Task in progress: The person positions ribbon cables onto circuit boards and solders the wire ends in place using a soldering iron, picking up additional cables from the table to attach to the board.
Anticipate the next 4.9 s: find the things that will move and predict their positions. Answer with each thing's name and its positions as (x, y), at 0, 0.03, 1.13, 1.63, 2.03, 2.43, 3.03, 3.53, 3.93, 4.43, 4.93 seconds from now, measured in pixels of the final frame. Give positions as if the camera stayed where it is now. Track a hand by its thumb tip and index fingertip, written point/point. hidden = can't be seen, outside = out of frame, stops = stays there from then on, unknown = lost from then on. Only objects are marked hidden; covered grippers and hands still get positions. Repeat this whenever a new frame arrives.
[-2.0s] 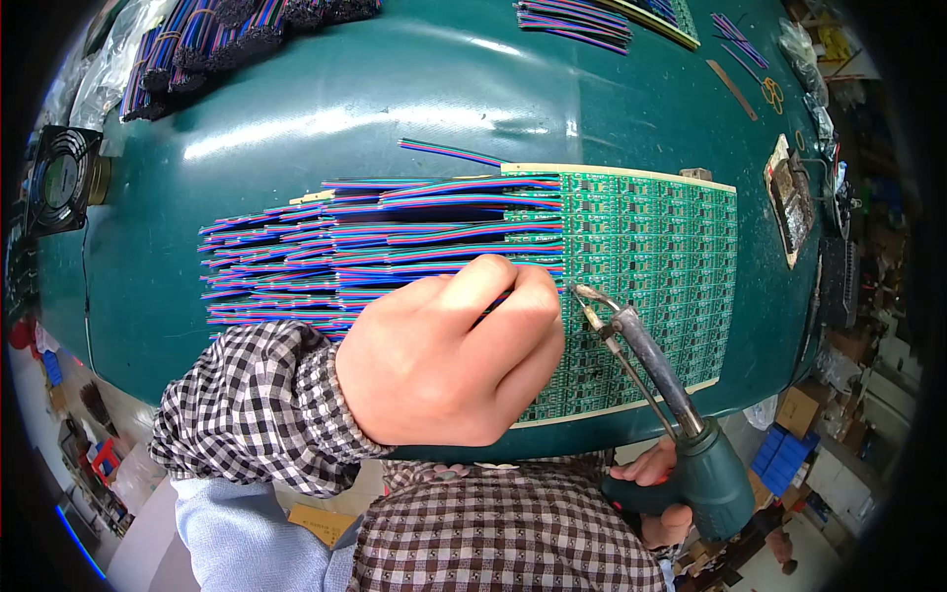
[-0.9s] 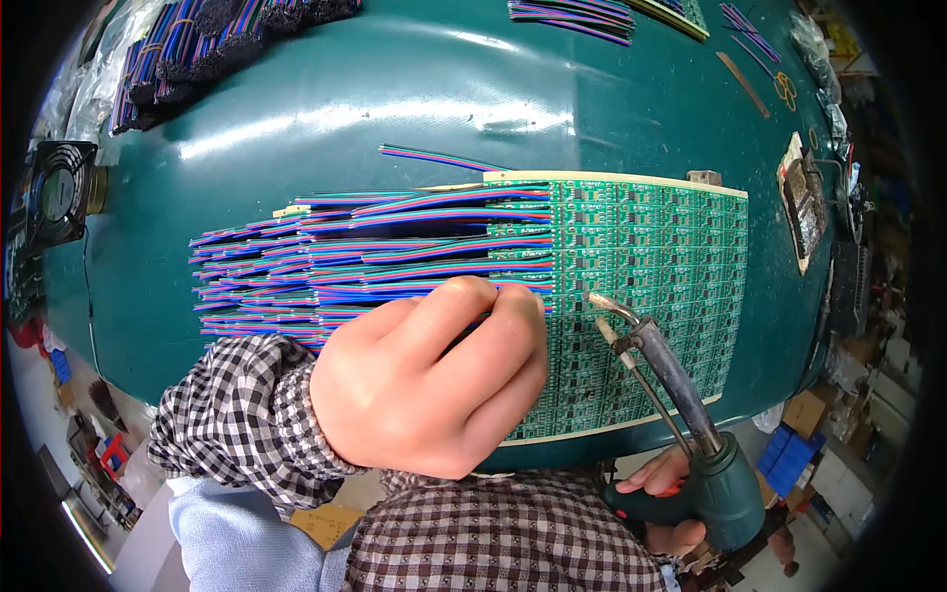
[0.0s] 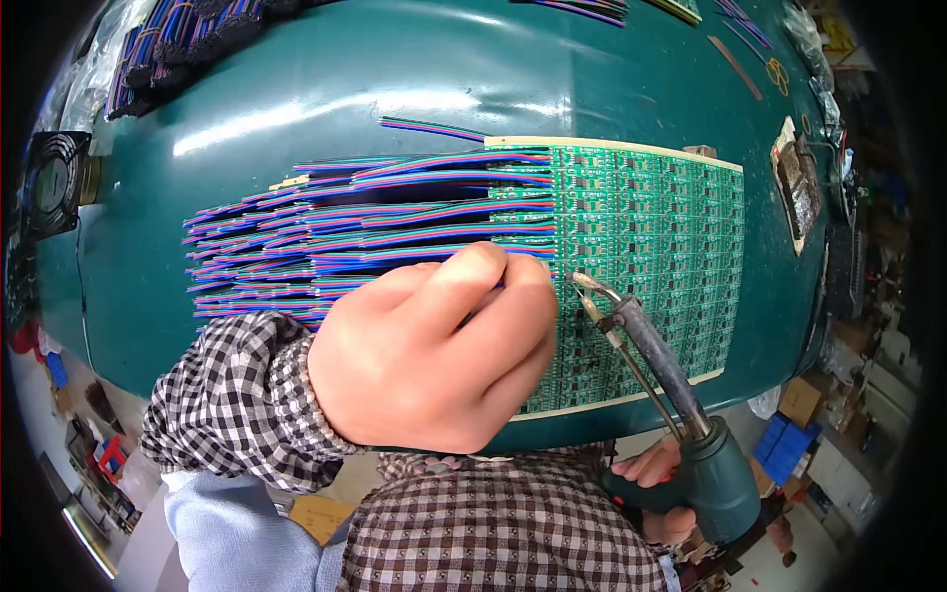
green-handled soldering gun: (694, 420) (694, 419) (688, 417) (684, 417) (691, 416) (688, 419) (687, 418) (686, 419) (693, 421) (707, 419) (804, 356)
right hand: (675, 526)/(665, 429) (676, 525)/(664, 428) (677, 520)/(658, 435) (673, 522)/(634, 464) (682, 521)/(655, 443) (679, 522)/(668, 432) (678, 519)/(656, 441) (677, 520)/(659, 435) (684, 520)/(663, 443) (692, 522)/(685, 423) (808, 383)/(783, 343)

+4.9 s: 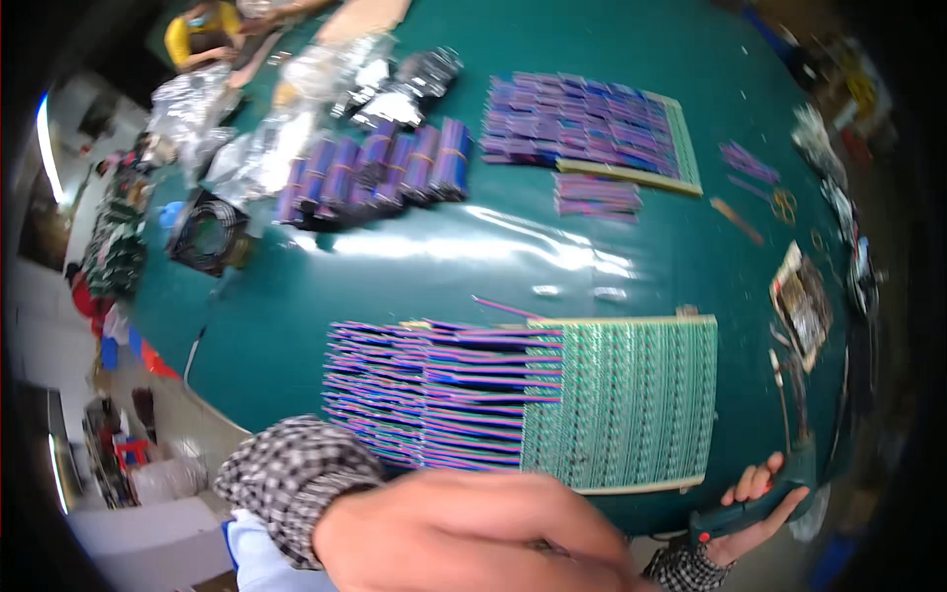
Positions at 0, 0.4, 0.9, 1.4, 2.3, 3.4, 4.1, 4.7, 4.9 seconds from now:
green-handled soldering gun: (798, 462) (794, 440) (791, 436) (800, 434) (751, 484) (666, 521) (665, 523) (675, 527) (664, 521)
left hand: outside/(591, 588) (721, 442)/(739, 365) (593, 206)/(594, 198) (578, 228)/(584, 213) (514, 444)/(543, 418) (522, 433)/(542, 414) stops
right hand: (803, 485)/(776, 454) (804, 461)/(773, 438) (797, 456)/(773, 434) (807, 459)/(780, 432) (763, 538)/(722, 485) outside/(627, 555) outside/(632, 553) outside/(667, 535) outside/(645, 531)

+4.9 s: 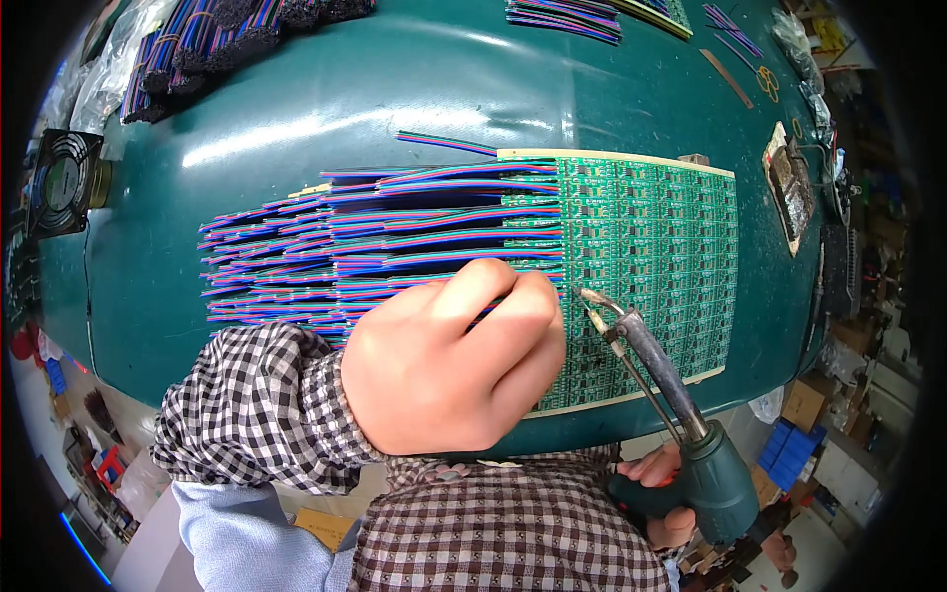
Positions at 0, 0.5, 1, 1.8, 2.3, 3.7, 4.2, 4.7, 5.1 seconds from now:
right hand: (672, 530)/(664, 434) (679, 526)/(646, 461) (670, 528)/(646, 454) (675, 524)/(660, 443) (675, 521)/(642, 469) (676, 523)/(663, 444) (672, 529)/(648, 462) (682, 525)/(672, 444) (673, 530)/(661, 446)

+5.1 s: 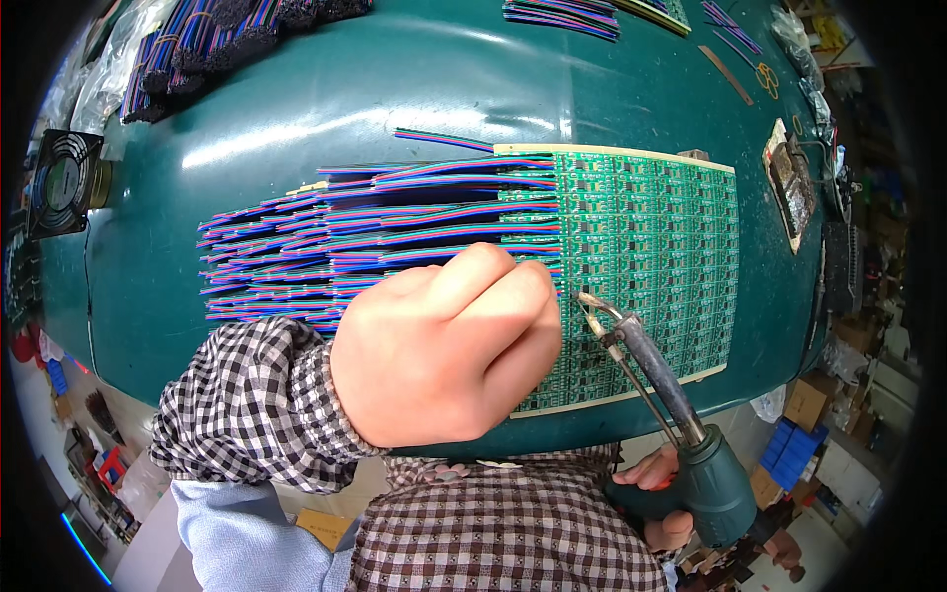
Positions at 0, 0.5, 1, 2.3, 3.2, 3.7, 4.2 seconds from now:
green-handled soldering gun: (691, 429) (686, 430) (686, 430) (689, 430) (775, 386) (776, 368) (768, 369)
multicolored ribbon cable: hidden hidden hidden hidden hidden (572, 47) (546, 82)
small bunch of ribbon cables: hidden hidden hidden hidden hidden (580, 40) (566, 53)
left hand: (496, 344)/(533, 301) (501, 337)/(539, 303) (502, 338)/(540, 308) (505, 336)/(543, 305) (489, 329)/(595, 275) (531, 41)/(539, 31) (501, 75)/(505, 61)
right hand: (674, 529)/(662, 444) (677, 523)/(649, 466) (679, 523)/(647, 470) (681, 522)/(655, 455) (786, 438)/(745, 389) (786, 417)/(751, 381) (781, 420)/(744, 383)

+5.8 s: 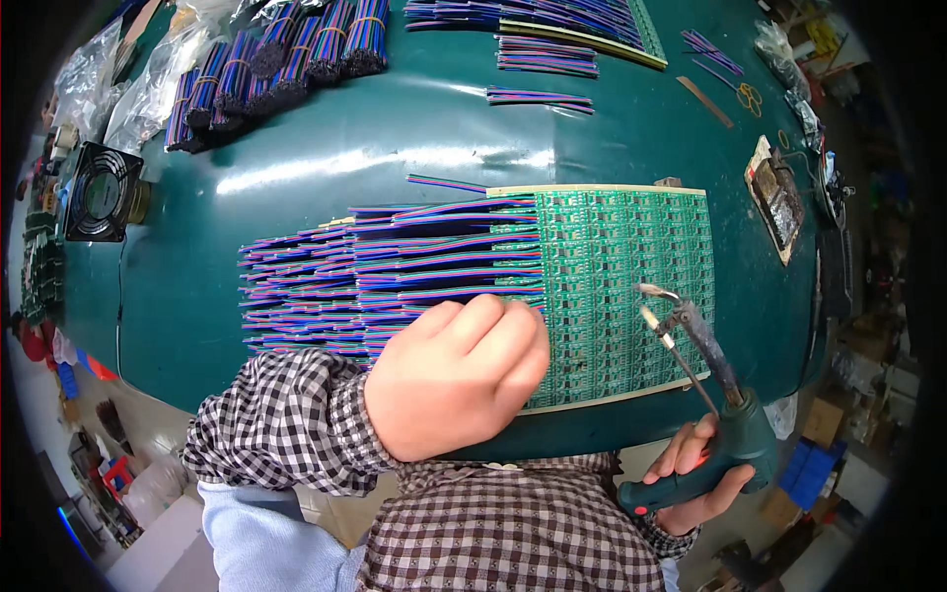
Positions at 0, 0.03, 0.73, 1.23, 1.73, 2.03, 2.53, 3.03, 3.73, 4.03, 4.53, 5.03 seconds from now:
green-handled soldering gun: (734, 404) (732, 407) (680, 437) (673, 439) (671, 438) (676, 438) (676, 441) (670, 439) (677, 443) stops
left hand: (500, 372)/(534, 324) (498, 374)/(535, 324) (499, 361)/(531, 323) (504, 356)/(530, 322) stops
right hand: (755, 470)/(701, 421) (753, 474)/(699, 423) (664, 527)/(653, 451) (667, 526)/(655, 450) (664, 524)/(652, 451) (654, 530)/(650, 450) (664, 525)/(657, 453) (647, 523)/(644, 448) (669, 529)/(661, 454) stops

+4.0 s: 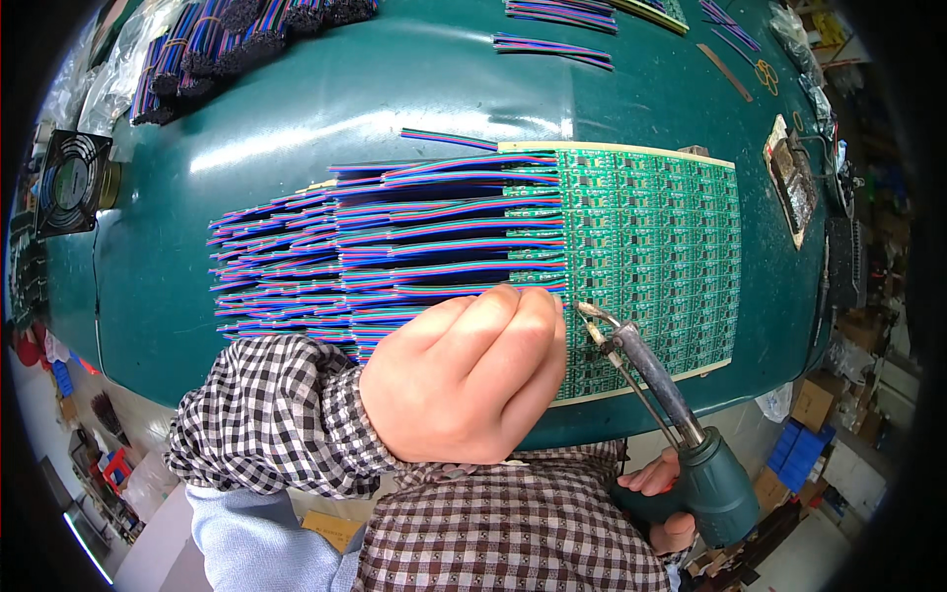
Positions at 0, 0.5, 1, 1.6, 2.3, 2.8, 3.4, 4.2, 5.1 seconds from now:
green-handled soldering gun: (692, 434) (693, 435) (692, 435) (698, 437) (694, 436) (692, 437) (699, 436) (710, 436) (798, 370)

